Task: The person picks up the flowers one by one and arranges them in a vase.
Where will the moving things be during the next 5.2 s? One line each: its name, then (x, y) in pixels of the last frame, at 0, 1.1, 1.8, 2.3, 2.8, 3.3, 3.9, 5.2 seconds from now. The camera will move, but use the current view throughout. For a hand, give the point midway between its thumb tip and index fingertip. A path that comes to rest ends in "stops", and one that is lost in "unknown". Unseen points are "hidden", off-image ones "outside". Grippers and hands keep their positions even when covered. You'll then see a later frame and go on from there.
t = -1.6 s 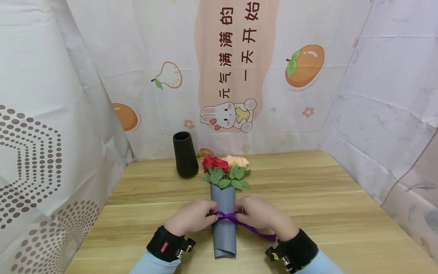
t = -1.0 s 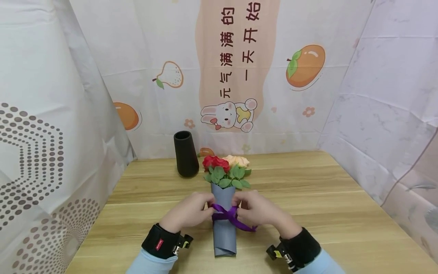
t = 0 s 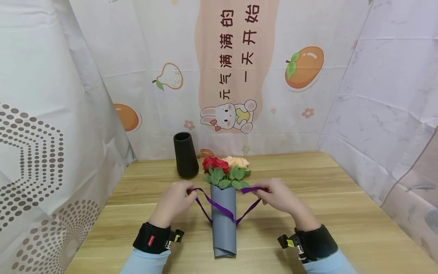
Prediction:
purple ribbon: (226, 212) (241, 214) stops
left hand: (197, 196) (176, 197) (159, 201) (149, 207) (148, 196) (160, 179) (187, 179) (216, 195)
right hand: (257, 194) (286, 203) (302, 208) (306, 209) (306, 196) (297, 178) (277, 175) (246, 199)

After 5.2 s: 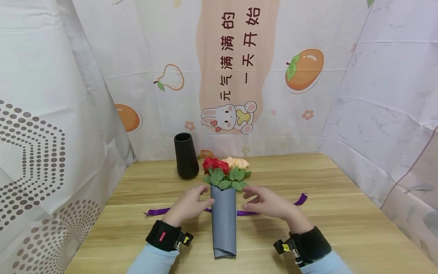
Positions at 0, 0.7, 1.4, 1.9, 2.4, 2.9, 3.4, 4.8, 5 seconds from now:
left hand: (216, 195) (220, 202) (220, 200) (221, 198) (216, 205) (215, 201) (214, 198) (206, 203) (199, 208)
right hand: (246, 200) (242, 213) (239, 220) stops

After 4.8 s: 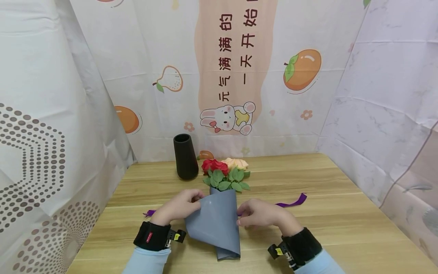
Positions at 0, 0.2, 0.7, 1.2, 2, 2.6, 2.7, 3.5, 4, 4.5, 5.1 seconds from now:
blue-gray wrapping paper: (218, 223) (217, 223) (220, 221) (225, 223) (234, 227) (236, 226) (238, 226) (247, 228) stops
left hand: (206, 204) (199, 209) (202, 201) (216, 205) (229, 214) (220, 206) (221, 206) (220, 207) (216, 206) (215, 197) (224, 194)
right hand: (241, 222) (241, 220) (241, 199) (234, 198) (237, 205) (254, 201) (259, 200) (286, 215) (291, 221) (282, 201) (271, 191)

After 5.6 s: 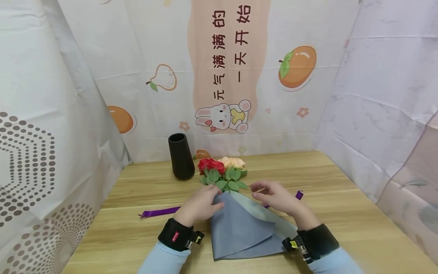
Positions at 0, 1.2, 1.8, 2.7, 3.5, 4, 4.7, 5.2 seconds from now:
blue-gray wrapping paper: (242, 229) (240, 229) (239, 229) (235, 228) (229, 228) (226, 228) (217, 230) (217, 230)
left hand: (227, 201) (227, 200) (222, 197) (211, 199) (198, 205) (189, 212) (166, 225) (158, 218)
right hand: (256, 192) (249, 203) (250, 204) (246, 199) (236, 198) (230, 201) stops

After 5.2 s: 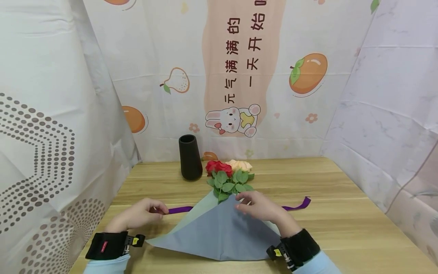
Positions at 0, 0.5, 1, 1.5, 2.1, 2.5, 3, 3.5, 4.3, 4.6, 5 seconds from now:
left hand: (168, 217) (159, 200) (159, 184) (192, 187) (204, 198) (203, 212) (201, 221) (203, 221) (202, 222) (200, 221) (205, 217)
right hand: (239, 206) (246, 198) (260, 183) (259, 187) (257, 194) (257, 207) (258, 216) (257, 215) (261, 215) (263, 215) (264, 213)

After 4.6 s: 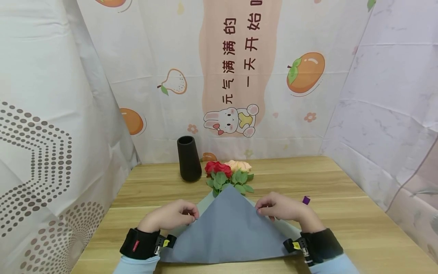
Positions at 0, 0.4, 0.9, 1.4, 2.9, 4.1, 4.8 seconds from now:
blue-gray wrapping paper: (227, 229) (228, 229) (228, 230) (229, 234) (229, 244) stops
left hand: (199, 222) (204, 219) (203, 221) (196, 229) (194, 254) (211, 253) (214, 251)
right hand: (262, 215) (262, 213) (264, 216) (269, 221) (273, 246) (259, 250) (260, 247)

